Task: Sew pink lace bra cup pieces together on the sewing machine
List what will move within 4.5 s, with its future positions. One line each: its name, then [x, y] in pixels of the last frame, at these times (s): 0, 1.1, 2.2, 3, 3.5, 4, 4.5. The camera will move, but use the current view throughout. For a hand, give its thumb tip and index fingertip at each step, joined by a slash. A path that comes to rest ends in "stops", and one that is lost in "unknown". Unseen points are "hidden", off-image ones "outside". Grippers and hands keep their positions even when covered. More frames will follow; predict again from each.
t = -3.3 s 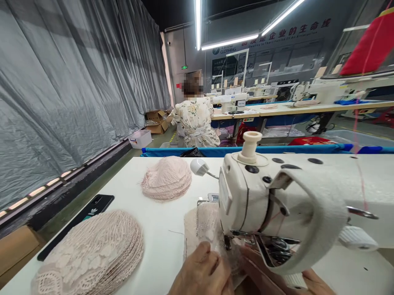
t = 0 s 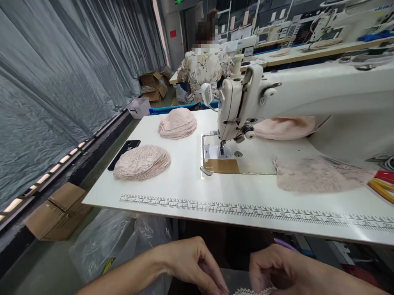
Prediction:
pink lace cup piece with sheer mesh: [243, 287] outside outside [227, 274] [219, 283] [217, 288] [224, 289]
left hand: outside/[233, 294] outside outside outside/[242, 244] [231, 290]/[221, 287] [208, 274]/[205, 270] [206, 265]/[203, 269]

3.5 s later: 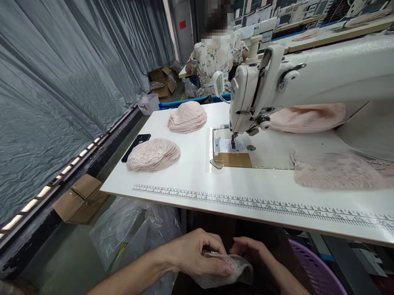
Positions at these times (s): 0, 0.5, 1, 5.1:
pink lace cup piece with sheer mesh: [227, 270] [224, 274] [231, 275] [257, 285]
left hand: [238, 276]/[228, 274] [215, 260]/[213, 258] [213, 252]/[211, 256] [264, 279]/[248, 276]

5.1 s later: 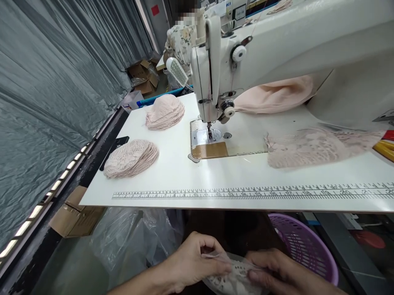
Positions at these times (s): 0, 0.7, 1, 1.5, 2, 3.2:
pink lace cup piece with sheer mesh: [234, 276] [234, 279] [234, 283] [235, 285] [240, 288] [225, 282]
left hand: [239, 271]/[227, 268] [235, 294]/[225, 288] [223, 269]/[230, 283] outside/[240, 287] [232, 294]/[232, 280] [230, 294]/[229, 268]

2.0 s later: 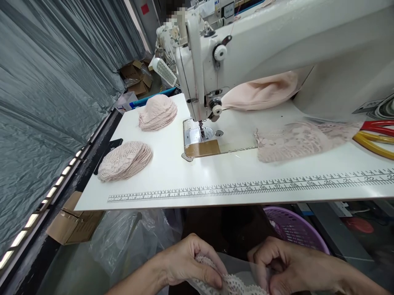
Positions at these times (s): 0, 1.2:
pink lace cup piece with sheer mesh: [233, 280] [219, 276]
left hand: [224, 287]/[226, 274] [222, 288]/[223, 263]
right hand: outside [242, 284]/[245, 284]

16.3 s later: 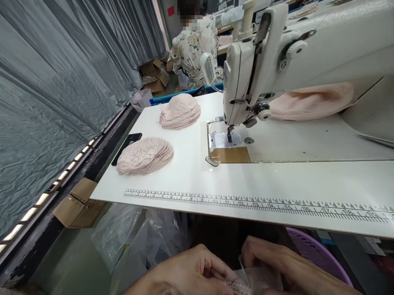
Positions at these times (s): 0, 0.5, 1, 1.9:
pink lace cup piece with sheer mesh: [251, 284] [239, 281] [234, 285] [232, 282]
left hand: outside/[247, 290] [219, 289]/[228, 285] outside/[238, 292] outside/[228, 287]

